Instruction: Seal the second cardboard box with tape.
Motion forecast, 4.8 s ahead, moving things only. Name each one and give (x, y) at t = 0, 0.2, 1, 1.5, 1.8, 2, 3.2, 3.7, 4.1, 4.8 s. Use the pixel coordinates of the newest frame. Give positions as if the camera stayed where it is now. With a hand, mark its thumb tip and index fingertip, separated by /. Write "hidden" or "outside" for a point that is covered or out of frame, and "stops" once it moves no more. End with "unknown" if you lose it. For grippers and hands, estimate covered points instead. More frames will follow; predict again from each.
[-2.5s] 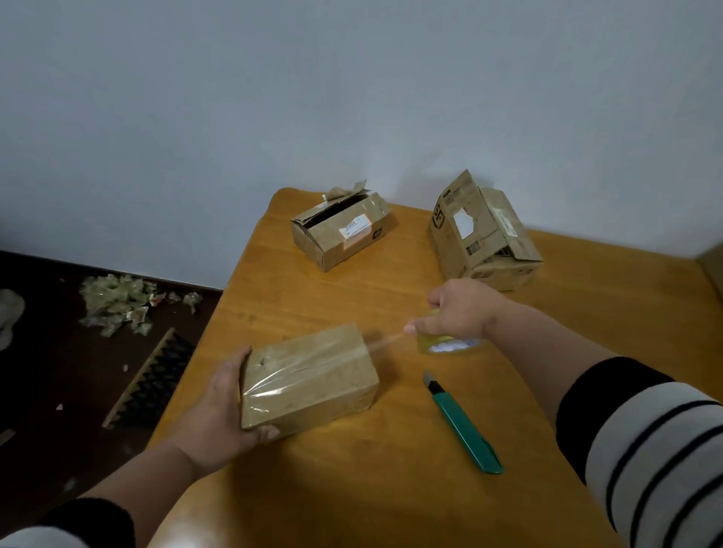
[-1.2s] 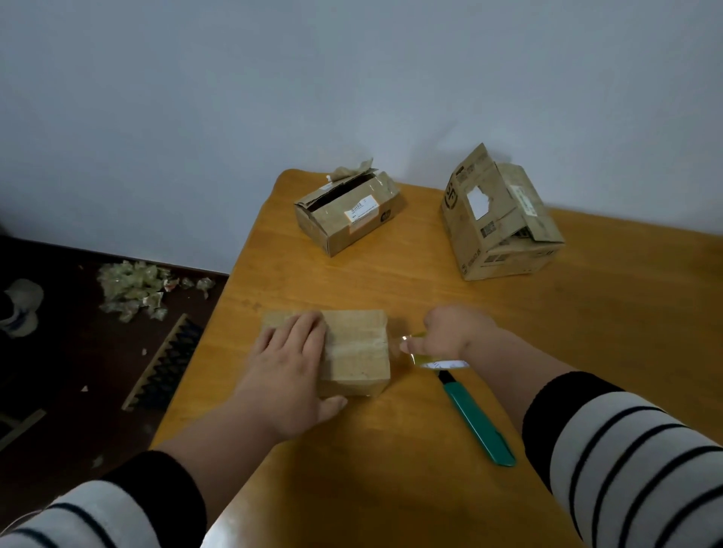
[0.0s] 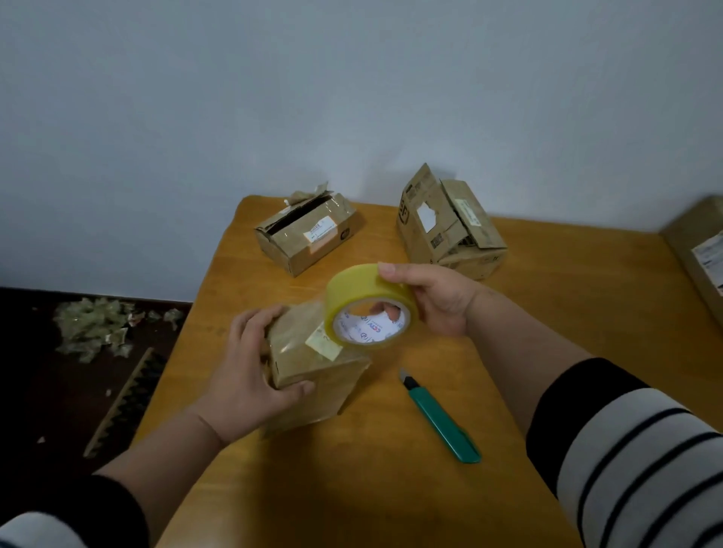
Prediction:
small plain taped cardboard box: (313, 367) (298, 370) (282, 374) (290, 377) (286, 383) (310, 382) (313, 393) (318, 389) (327, 405) (381, 412)
roll of yellowish clear packing tape: (369, 306) (346, 311) (384, 328) (355, 352) (340, 346) (333, 313) (320, 358) (325, 357) (323, 370) (378, 365)
left hand: (315, 393)/(288, 307) (289, 400)/(265, 313) (273, 419)/(242, 328) (310, 413)/(276, 305) (300, 402)/(273, 292) (300, 400)/(256, 300) (274, 413)/(232, 353) (286, 418)/(249, 345) (309, 393)/(318, 379) (377, 416)/(367, 417)
right hand: (375, 274)/(362, 287) (340, 280)/(339, 294) (336, 302)/(381, 305) (309, 331)/(344, 328) (326, 310)/(327, 314) (339, 284)/(343, 292) (287, 345)/(330, 333) (287, 350)/(329, 334) (306, 357)/(314, 341) (423, 415)/(437, 395)

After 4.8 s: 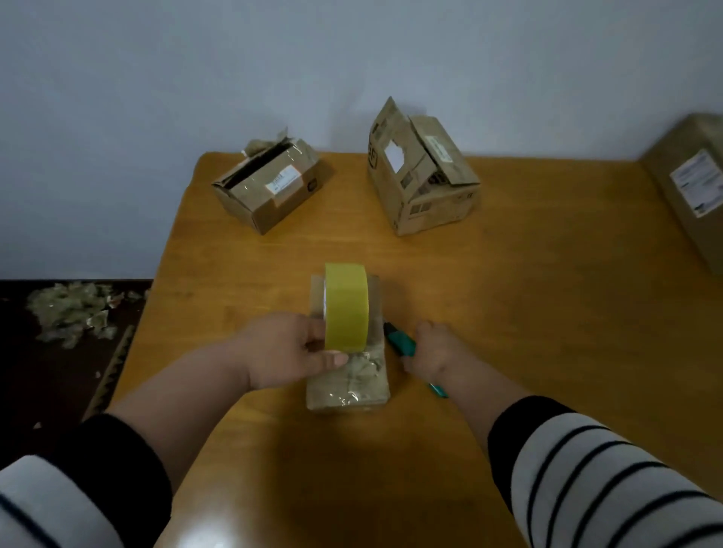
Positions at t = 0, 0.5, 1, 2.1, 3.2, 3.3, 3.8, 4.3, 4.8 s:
small plain taped cardboard box: (348, 355) (348, 355) (348, 355) (348, 355) (348, 355) (353, 351) (352, 347) (349, 341) (344, 340)
roll of yellowish clear packing tape: (346, 307) (350, 299) (351, 297) (349, 303) (347, 303) (345, 304) (322, 296) (262, 293) (250, 305)
green utility knife: (412, 356) (462, 340) (450, 397) (470, 366) (430, 404) stops
left hand: (347, 357)/(338, 359) (355, 348)/(351, 355) (354, 354)/(357, 348) (355, 350)/(359, 345) (366, 337)/(354, 351) (364, 339)/(347, 356) (338, 319)/(342, 330) (310, 332)/(300, 315) (326, 343)/(289, 316)
right hand: (403, 358)/(416, 339) (438, 326)/(446, 323) (423, 391)/(427, 382) (440, 362)/(451, 358) (347, 357)/(374, 292) (337, 361)/(378, 302) (340, 373)/(359, 353) (344, 368)/(368, 344) (348, 346)/(366, 334)

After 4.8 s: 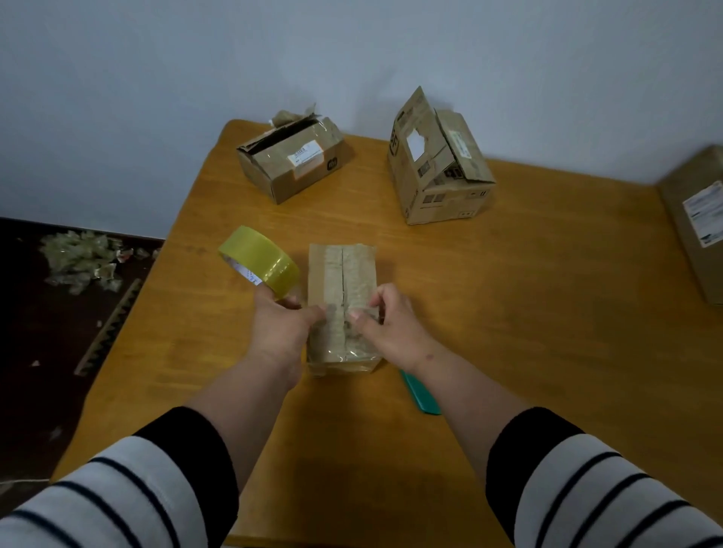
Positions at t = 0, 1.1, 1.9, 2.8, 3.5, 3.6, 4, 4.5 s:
small plain taped cardboard box: (343, 308) (348, 296) (339, 297) (343, 336) (341, 344) (340, 345) (342, 347) (338, 351)
roll of yellowish clear packing tape: (260, 261) (259, 277) (250, 308) stops
left hand: (327, 308)/(295, 278) (249, 299)/(254, 278) (242, 297)/(214, 283) (318, 306)/(294, 306) (280, 295)/(286, 307) (284, 297)/(282, 306) (334, 327)/(285, 298) (316, 344)/(300, 318)
right hand: (346, 314)/(365, 305) (339, 283)/(355, 275) (340, 281)/(347, 271) (364, 333)/(391, 301) (393, 296)/(383, 302) (392, 297)/(385, 304) (354, 325)/(384, 305) (354, 340)/(377, 319)

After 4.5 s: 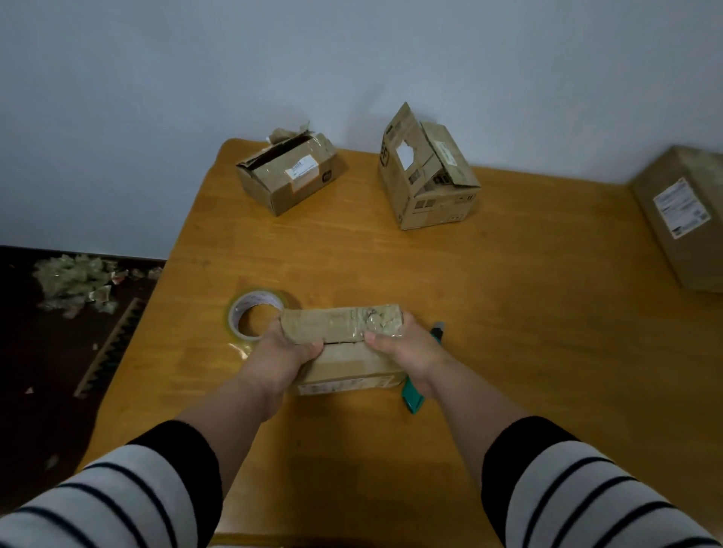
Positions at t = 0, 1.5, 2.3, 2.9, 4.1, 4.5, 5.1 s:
small plain taped cardboard box: (345, 348) (336, 369) (368, 298) (487, 272) (619, 214) (646, 200) (649, 202)
left hand: (323, 342)/(306, 319) (282, 337)/(268, 326) (311, 264)/(297, 272) (482, 243)/(456, 231) (649, 224)/(621, 217) (663, 214)/(643, 193) (581, 216)/(548, 204)
right hand: (359, 336)/(378, 317) (374, 332)/(386, 328) (415, 285)/(405, 288) (545, 267)/(551, 267) (677, 223)/(670, 229) (671, 225)/(696, 226) (592, 239)/(591, 231)

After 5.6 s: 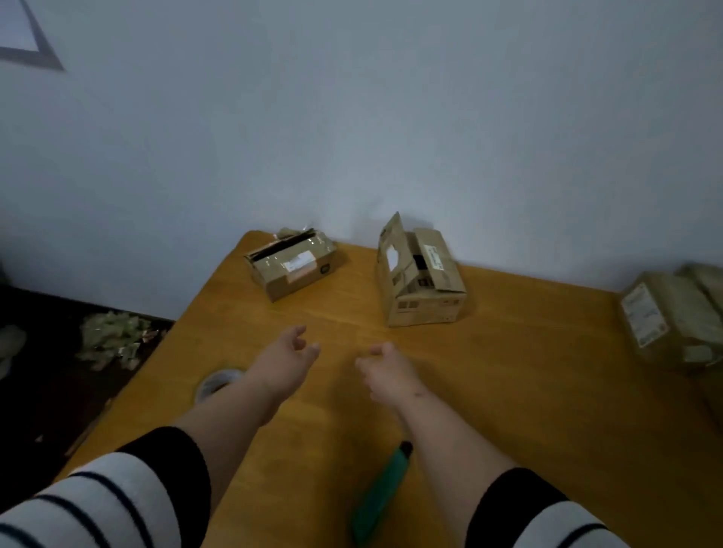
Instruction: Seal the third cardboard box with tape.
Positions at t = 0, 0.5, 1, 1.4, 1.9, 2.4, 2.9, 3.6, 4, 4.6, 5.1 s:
small cardboard box with white and orange barcode label: (291, 262) (291, 262) (293, 258) (280, 281) (244, 299) (203, 401) (180, 513) (194, 505) (198, 488) stops
left hand: (318, 338)/(303, 323) (225, 299)/(214, 290) (251, 260)/(241, 240) (245, 290)/(243, 282) (205, 310)/(213, 318) (119, 317)/(127, 334) (104, 472)/(99, 443) (115, 501)/(134, 473) (122, 485)/(154, 442) (131, 489)/(154, 453) (107, 503)/(177, 478)
right hand: (358, 354)/(366, 347) (271, 306)/(278, 301) (256, 284)/(268, 262) (251, 291)/(274, 283) (250, 296)/(262, 284) (238, 351)/(210, 349) (196, 457)/(233, 432) (236, 489)/(246, 466) (224, 502)/(247, 446) (211, 495)/(227, 448) (215, 497)/(208, 467)

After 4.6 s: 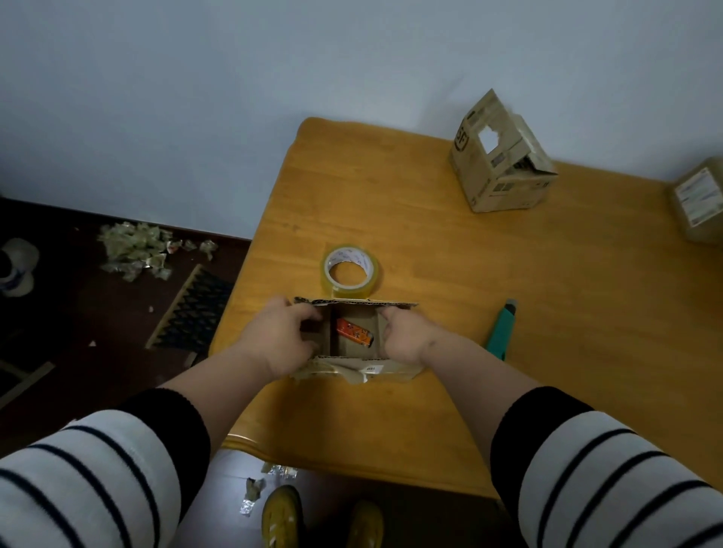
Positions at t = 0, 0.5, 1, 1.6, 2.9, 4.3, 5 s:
roll of yellowish clear packing tape: (349, 271) (349, 271) (349, 271) (349, 271) (349, 271) (337, 216) (344, 258)
small cardboard box with white and orange barcode label: (355, 340) (355, 339) (359, 328) (355, 323) (350, 326) stops
left hand: (314, 339)/(319, 313) (301, 348)/(341, 333) (329, 337)/(333, 326) (335, 334)/(325, 303) (298, 316)/(307, 296) (308, 217)/(299, 197) (302, 256)/(314, 227)
right hand: (384, 341)/(375, 310) (388, 342)/(359, 327) (394, 319)/(388, 306) (370, 346)/(385, 308) (389, 306)/(388, 298) (336, 226)/(331, 223) (356, 255)/(335, 244)

